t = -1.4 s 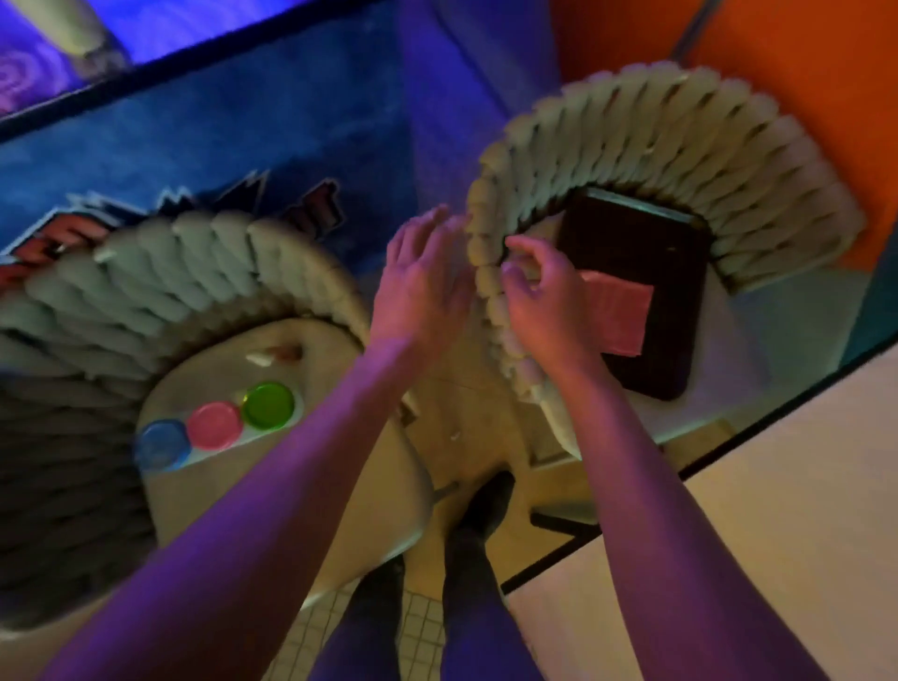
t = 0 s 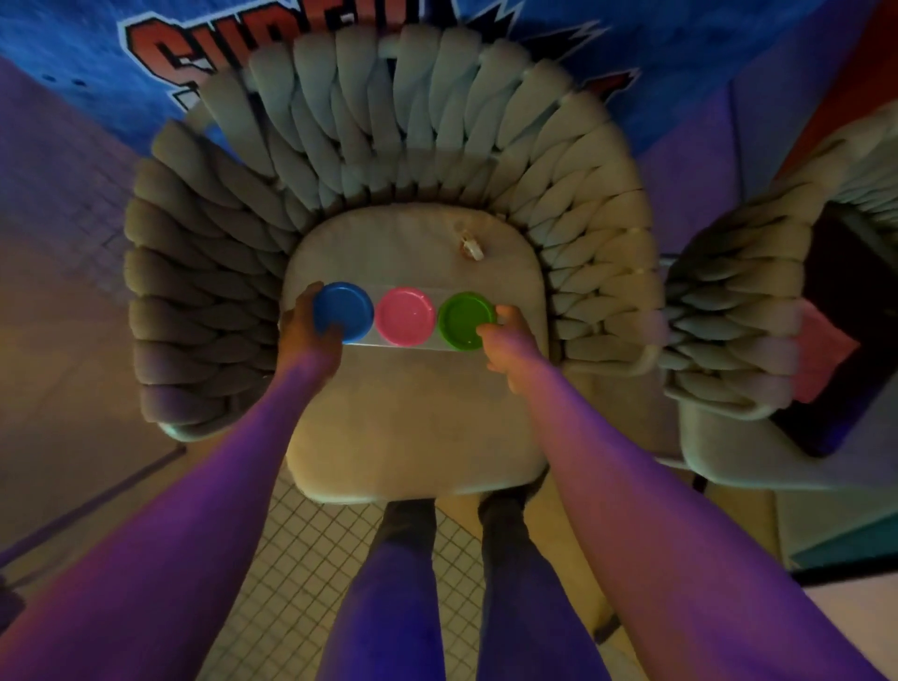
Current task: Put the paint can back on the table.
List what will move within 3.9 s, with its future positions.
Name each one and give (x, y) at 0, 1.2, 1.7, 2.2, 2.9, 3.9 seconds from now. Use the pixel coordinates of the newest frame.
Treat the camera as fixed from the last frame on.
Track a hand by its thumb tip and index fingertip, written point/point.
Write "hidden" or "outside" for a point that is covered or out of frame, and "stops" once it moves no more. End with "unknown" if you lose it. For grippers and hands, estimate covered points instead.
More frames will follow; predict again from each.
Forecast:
three-jar container set with blue, pink and green lids: (406, 319) outside outside outside outside outside
left hand: (332, 328)/(317, 286) outside outside outside outside outside
right hand: (478, 328)/(485, 314) outside outside outside outside outside

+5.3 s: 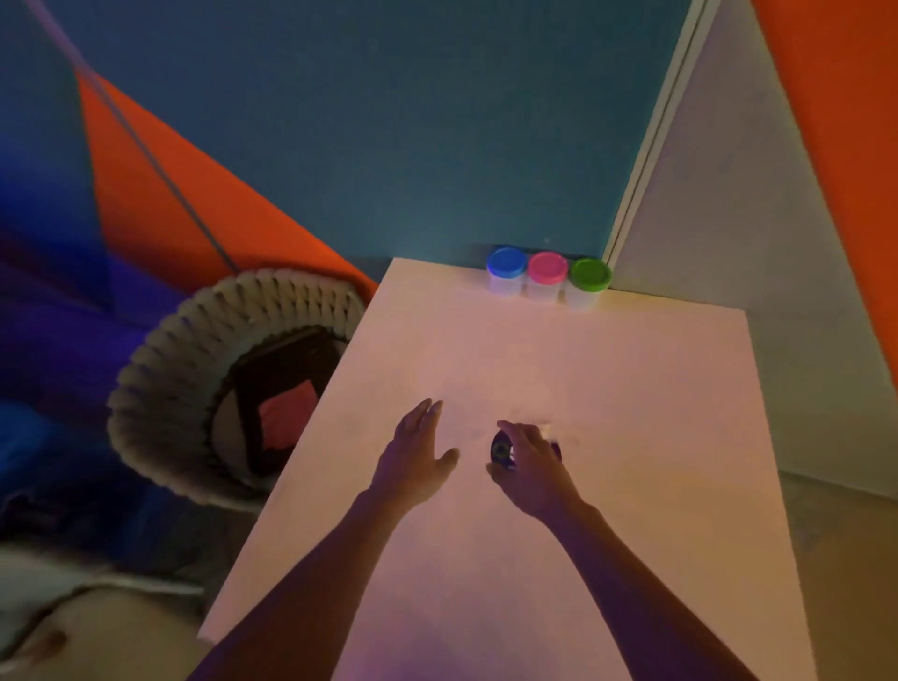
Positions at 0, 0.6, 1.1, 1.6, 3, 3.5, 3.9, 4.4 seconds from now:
small spray bottle with white nozzle: (38, 650) (38, 650) (38, 650) (38, 650) (29, 672) (30, 628) (120, 551) (303, 484)
left hand: (456, 445)/(437, 396) (269, 605)/(239, 554) outside outside outside outside (67, 575)/(67, 532) (274, 487)/(276, 448)
right hand: (490, 464)/(500, 423) (299, 584)/(309, 528) outside outside (31, 671)/(33, 664) (32, 647)/(28, 626) (115, 586)/(112, 567) (295, 523)/(308, 495)

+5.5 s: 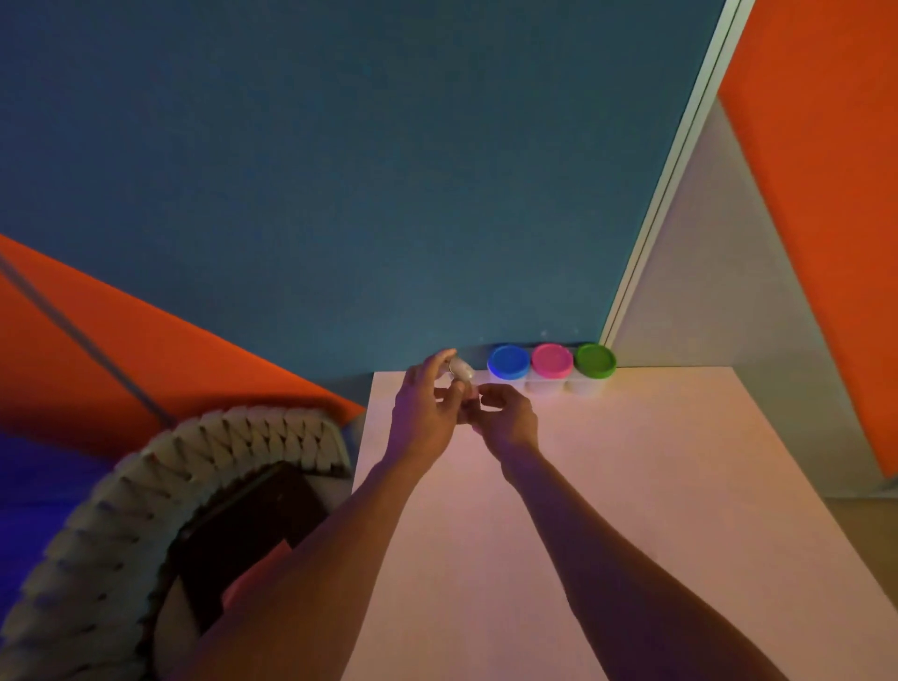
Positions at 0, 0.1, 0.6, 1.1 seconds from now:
small spray bottle with white nozzle: (464, 388) (463, 374) (469, 360) (468, 356)
left hand: (453, 382)/(451, 351) (452, 370)/(448, 342) (464, 356)/(460, 338) (467, 356)/(454, 346)
right hand: (464, 406)/(475, 394) (463, 394)/(473, 383) (467, 390)/(467, 370) (466, 397)/(464, 371)

